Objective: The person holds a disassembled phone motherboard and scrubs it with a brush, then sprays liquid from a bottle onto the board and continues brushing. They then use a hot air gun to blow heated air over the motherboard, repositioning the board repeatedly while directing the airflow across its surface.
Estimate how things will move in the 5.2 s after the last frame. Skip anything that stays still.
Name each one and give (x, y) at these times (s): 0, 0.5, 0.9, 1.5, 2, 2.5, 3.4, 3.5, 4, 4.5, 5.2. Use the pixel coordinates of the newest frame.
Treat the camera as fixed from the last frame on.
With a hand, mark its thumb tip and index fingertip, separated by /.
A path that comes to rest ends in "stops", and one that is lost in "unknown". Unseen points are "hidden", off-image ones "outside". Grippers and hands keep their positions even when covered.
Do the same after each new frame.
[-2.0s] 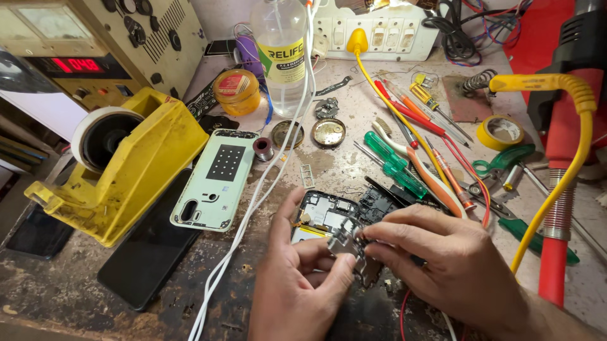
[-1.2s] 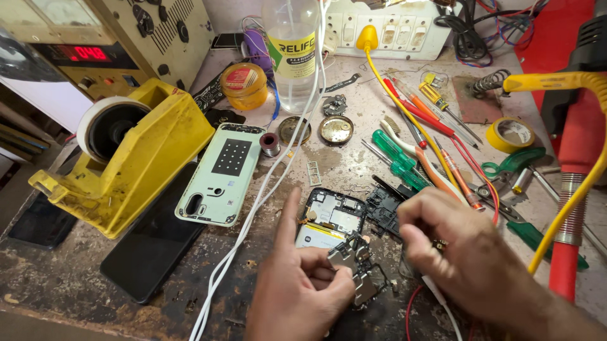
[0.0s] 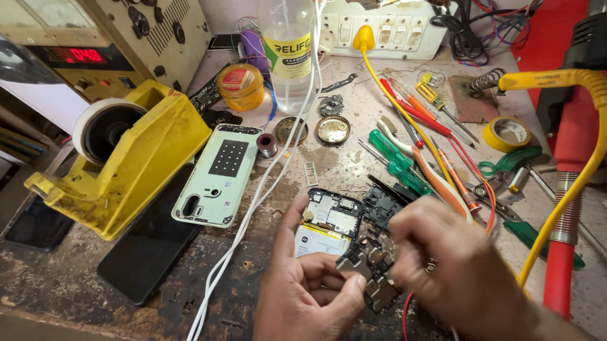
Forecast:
phone motherboard: (371, 271) (369, 265) (388, 266) (357, 245) (324, 237) (284, 243) (314, 277) (366, 288) (376, 293) (315, 245) (323, 204)
clear Relife spray bottle: (289, 51) (289, 51) (289, 51) (289, 51) (289, 51) (289, 51) (437, 221) (440, 250) (428, 271) (426, 249) (391, 257)
left hand: (357, 281)/(296, 196) (358, 276)/(306, 211) (389, 281)/(350, 220) (367, 249)/(339, 248) (337, 243)/(327, 233) (297, 239)/(296, 209) (373, 313)/(337, 238) (436, 319)/(378, 239) (447, 322)/(381, 251) (281, 221)/(329, 210) (266, 194)/(340, 161)
right hand: (409, 244)/(410, 236) (388, 259)/(386, 242) (416, 240)/(420, 231) (392, 255)/(382, 254) (412, 221)/(434, 163) (311, 136)/(319, 76) (481, 134)/(468, 129) (475, 188)/(457, 170) (442, 172)/(463, 131) (418, 273)/(450, 145) (367, 274)/(375, 193)

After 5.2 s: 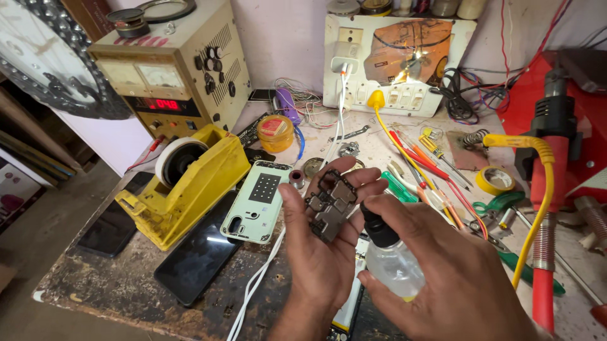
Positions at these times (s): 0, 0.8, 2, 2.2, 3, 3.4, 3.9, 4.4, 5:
phone motherboard: (329, 205) (313, 215) (308, 219) (310, 220) (314, 221) (299, 219) (257, 244) (269, 241) (224, 262)
clear Relife spray bottle: (394, 265) (384, 283) (387, 255) (380, 264) (388, 256) (383, 271) (302, 82) (304, 107) (305, 103)
orange and white toothbrush: (427, 196) (427, 196) (427, 196) (427, 196) (427, 196) (427, 196) (427, 196) (427, 203) (427, 211)
left hand: (277, 190)/(347, 166) (241, 207)/(332, 170) (279, 202)/(295, 202) (267, 211)/(310, 191) (265, 215)/(309, 184) (249, 219)/(296, 182) (216, 234)/(263, 214) (224, 234)/(270, 209) (167, 269)/(225, 223)
right hand: (370, 277)/(379, 192) (360, 302)/(362, 214) (357, 274)/(366, 190) (353, 272)/(359, 199) (361, 277)/(366, 197) (361, 293)/(360, 202) (271, 60)/outside (280, 90)/(307, 11) (431, 225)/(429, 210)

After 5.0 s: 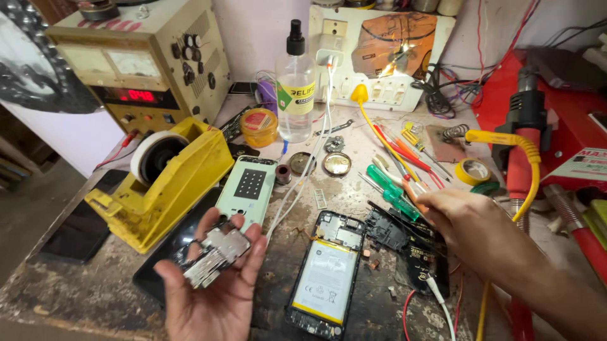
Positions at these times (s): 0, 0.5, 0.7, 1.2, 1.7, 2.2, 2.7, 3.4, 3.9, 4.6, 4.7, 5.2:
phone motherboard: (217, 255) (213, 280) (235, 263) (252, 250) (248, 248) (255, 251) (254, 273) (254, 260) (247, 250) (253, 251) (253, 252) (263, 250)
orange and white toothbrush: (417, 197) (422, 205) (410, 184) (413, 163) (304, 247) (275, 290) (281, 252) (300, 253) (280, 296) (305, 247) (296, 278) (305, 236)
left hand: (157, 264)/(215, 215) (155, 287)/(213, 237) (180, 270)/(233, 224) (202, 263)/(247, 212) (209, 267)/(239, 214) (212, 283)/(246, 214) (212, 290)/(249, 222) (219, 283)/(238, 215) (206, 282)/(221, 215) (211, 273)/(228, 213) (209, 277)/(227, 215) (215, 273)/(242, 211)
right hand: (421, 211)/(418, 196) (435, 239)/(436, 230) (407, 188)/(410, 179) (422, 159)/(416, 148) (327, 273)/(302, 242) (310, 302)/(277, 260) (310, 273)/(282, 239) (325, 296)/(304, 280) (322, 300)/(290, 271) (322, 282)/(296, 246) (325, 285)/(298, 253) (325, 267)/(304, 237)

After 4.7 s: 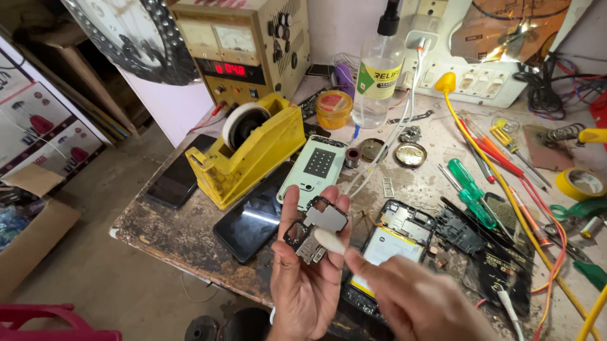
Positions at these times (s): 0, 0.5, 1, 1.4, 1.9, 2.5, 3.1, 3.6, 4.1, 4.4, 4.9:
phone motherboard: (316, 229) (325, 229) (318, 225) (326, 227) (329, 226) (321, 228) (314, 224) (348, 243) (366, 252) (327, 226) (325, 217)
orange and white toothbrush: (358, 262) (373, 221) (373, 236) (369, 218) (361, 241) (371, 239) (375, 235) (422, 231) (427, 255) (376, 264) (362, 263)
left hand: (274, 244)/(293, 190) (280, 241)/(308, 188) (281, 236)/(299, 185) (285, 229)/(322, 189) (293, 234)/(325, 191) (285, 244)/(299, 185) (276, 232)/(301, 184) (300, 249)/(325, 189) (320, 261)/(348, 195) (284, 249)/(295, 185) (291, 242)/(291, 186)
right hand: (383, 278)/(360, 239) (386, 259)/(367, 225) (382, 269)/(365, 228) (385, 249)/(365, 211) (378, 274)/(356, 235) (382, 274)/(362, 237) (381, 258)/(364, 226) (404, 262)/(411, 228) (399, 264)/(404, 238) (388, 278)/(374, 236) (386, 286)/(364, 242)

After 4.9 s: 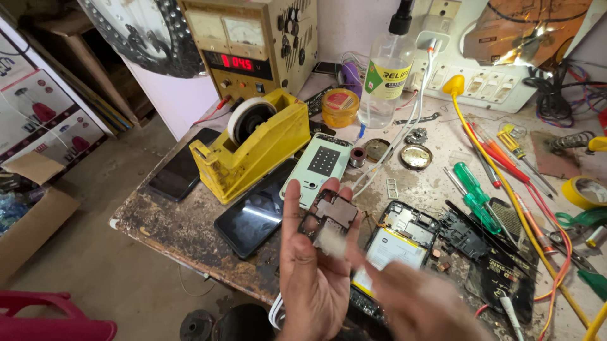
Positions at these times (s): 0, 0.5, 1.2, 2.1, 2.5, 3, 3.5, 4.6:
phone motherboard: (328, 219) (348, 244) (353, 226) (339, 222) (335, 219) (334, 229) (325, 223) (332, 228)
orange and white toothbrush: (362, 265) (391, 240) (359, 269) (365, 264) (371, 260) (386, 233) (400, 241) (395, 240)
left hand: (294, 243)/(294, 186) (316, 258)/(312, 189) (315, 254)/(299, 183) (299, 242)/(278, 182) (294, 240)/(298, 179) (290, 232)/(314, 182) (279, 224)/(306, 177) (286, 218)/(328, 187)
right hand: (386, 290)/(366, 245) (403, 269)/(385, 225) (395, 294)/(369, 248) (386, 293)/(363, 249) (388, 295)/(369, 249) (401, 267)/(380, 225) (412, 265)/(388, 223) (411, 267)/(388, 225)

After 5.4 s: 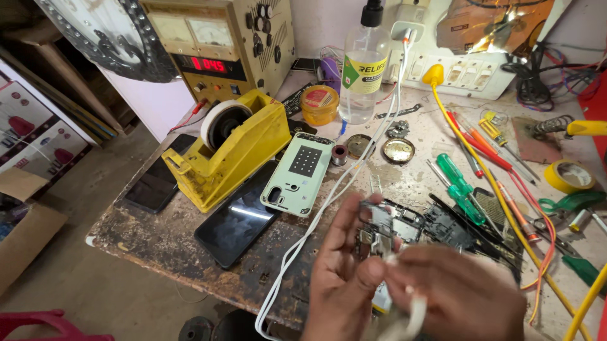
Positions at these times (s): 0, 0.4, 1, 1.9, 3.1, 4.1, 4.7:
phone motherboard: (376, 230) (327, 257) (321, 241) (307, 236) (333, 243) (331, 240) (336, 250)
orange and white toothbrush: (415, 303) (415, 229) (371, 251) (350, 280) (376, 239) (349, 283) (366, 274)
left hand: (382, 262)/(359, 195) (305, 287)/(325, 205) (294, 274)/(319, 201) (272, 269)/(302, 198) (299, 258)/(328, 211) (315, 280)/(329, 199) (316, 291)/(337, 203)
right hand: (394, 262)/(403, 261) (419, 244)/(410, 213) (386, 289)/(361, 245) (383, 282)/(362, 244) (388, 263)/(373, 210) (379, 301)/(350, 248) (387, 306)/(362, 253)

